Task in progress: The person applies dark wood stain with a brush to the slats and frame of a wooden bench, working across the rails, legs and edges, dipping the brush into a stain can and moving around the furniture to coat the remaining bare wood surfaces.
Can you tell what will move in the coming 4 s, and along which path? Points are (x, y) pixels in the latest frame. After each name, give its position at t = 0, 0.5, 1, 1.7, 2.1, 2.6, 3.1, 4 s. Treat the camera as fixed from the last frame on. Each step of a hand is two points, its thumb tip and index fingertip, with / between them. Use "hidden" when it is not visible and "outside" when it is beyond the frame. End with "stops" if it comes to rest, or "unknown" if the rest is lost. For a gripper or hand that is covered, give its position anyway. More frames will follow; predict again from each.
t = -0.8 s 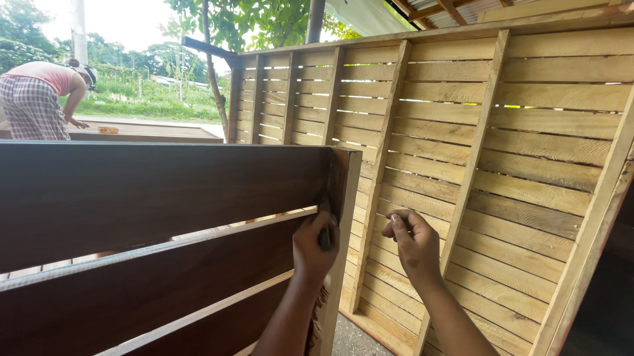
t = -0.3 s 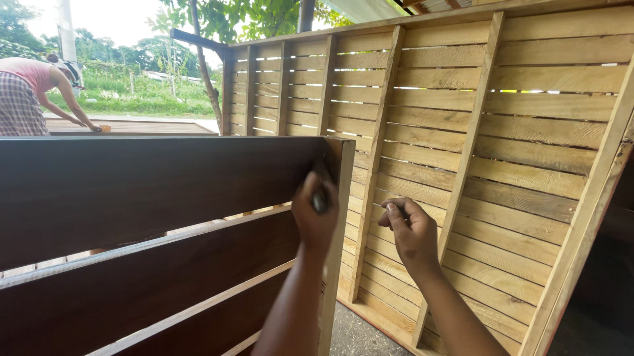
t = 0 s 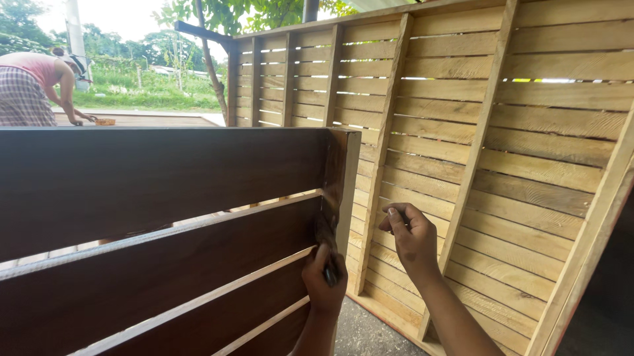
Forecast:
paintbrush with dark handle: (328, 252) (331, 227) (318, 212) (325, 258) (322, 268) (328, 267) (319, 308) outside
left hand: (336, 247)/(334, 245) (345, 235)/(344, 231) (326, 191)/(309, 194) (330, 244)/(309, 241) (330, 258)/(328, 261) (334, 257)/(320, 251) (327, 304)/(321, 306) outside
right hand: (391, 211)/(385, 212) (402, 218)/(396, 218) (402, 223)/(395, 223) (375, 238)/(370, 237) (371, 242)/(366, 242) (389, 250)/(382, 250) (368, 287)/(363, 287) (343, 349)/(338, 348)

